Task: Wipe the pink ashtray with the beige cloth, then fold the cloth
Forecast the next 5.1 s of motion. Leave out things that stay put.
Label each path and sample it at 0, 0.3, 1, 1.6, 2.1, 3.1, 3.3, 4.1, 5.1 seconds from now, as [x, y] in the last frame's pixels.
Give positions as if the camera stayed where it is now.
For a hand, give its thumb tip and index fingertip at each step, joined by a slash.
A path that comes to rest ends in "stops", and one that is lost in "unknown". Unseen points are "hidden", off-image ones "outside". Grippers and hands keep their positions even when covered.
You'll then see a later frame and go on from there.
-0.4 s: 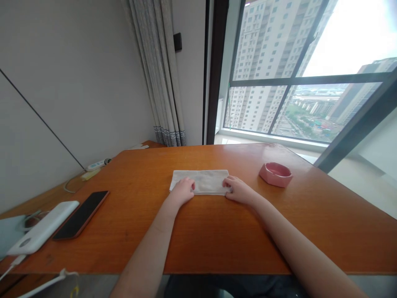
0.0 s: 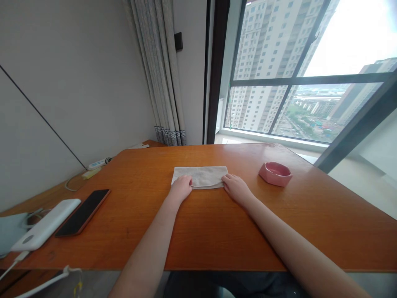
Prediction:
left hand: [188, 186]/[191, 187] [188, 183]/[192, 183] [190, 191]/[192, 191] [203, 185]/[201, 179] [192, 180]/[188, 173] [196, 176]/[195, 162] [209, 188]/[213, 174] [213, 192]/[218, 183] [199, 184]/[197, 176]
right hand: [226, 184]/[224, 185] [227, 183]/[224, 183] [229, 189]/[228, 190] [214, 189]/[214, 182] [204, 181]/[208, 173] [207, 180]/[215, 172] [210, 182]/[210, 173] [219, 179]/[215, 176] [201, 185]/[202, 176]

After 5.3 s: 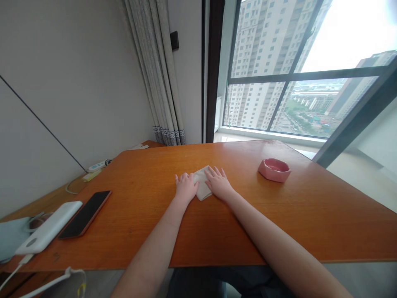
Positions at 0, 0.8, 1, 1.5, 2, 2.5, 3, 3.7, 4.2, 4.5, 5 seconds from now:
beige cloth: [203, 183] [209, 183] [216, 181] [285, 195] [300, 198] stops
left hand: [199, 182]/[195, 177] [198, 182]/[195, 172] [201, 181]/[198, 173] [200, 182]/[199, 177] [200, 183]/[200, 178] [200, 184]/[202, 186] stops
right hand: [206, 181]/[205, 172] [211, 178]/[216, 170] [226, 177]/[223, 163] [305, 195]/[301, 190] [230, 179]/[227, 173] [203, 185]/[198, 187] stops

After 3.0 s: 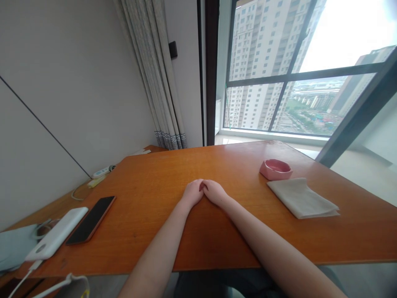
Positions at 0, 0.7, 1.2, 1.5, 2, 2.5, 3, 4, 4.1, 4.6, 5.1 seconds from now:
pink ashtray: [276, 171] [276, 171] [276, 171] [276, 171] [276, 171] [276, 171] [273, 168] [137, 179] [131, 182] stops
beige cloth: [301, 199] [301, 199] [301, 199] [301, 199] [301, 199] [301, 199] [301, 199] [301, 199] [301, 199] [302, 199] [231, 184]
left hand: [202, 187]/[204, 189] [202, 187]/[205, 188] [201, 187]/[205, 188] [202, 187]/[204, 188] [202, 188]/[205, 188] [203, 188]/[206, 186] [204, 189]/[207, 184] [146, 188]/[141, 179] [140, 190]/[135, 181] [138, 192]/[133, 186] [158, 185]/[161, 183]
right hand: [205, 187]/[200, 189] [205, 187]/[200, 189] [204, 187]/[200, 189] [205, 187]/[200, 189] [204, 187]/[200, 189] [209, 184]/[205, 185] [263, 171]/[268, 172] [269, 193]/[269, 176] [285, 190]/[288, 177] [300, 189]/[309, 189] [235, 176]/[233, 172]

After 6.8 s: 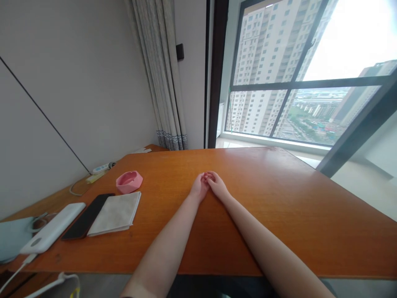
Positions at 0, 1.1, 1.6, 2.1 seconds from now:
right hand: [208, 180]/[206, 174] [208, 184]/[204, 181] [208, 185]/[204, 180] [206, 188]/[202, 182]

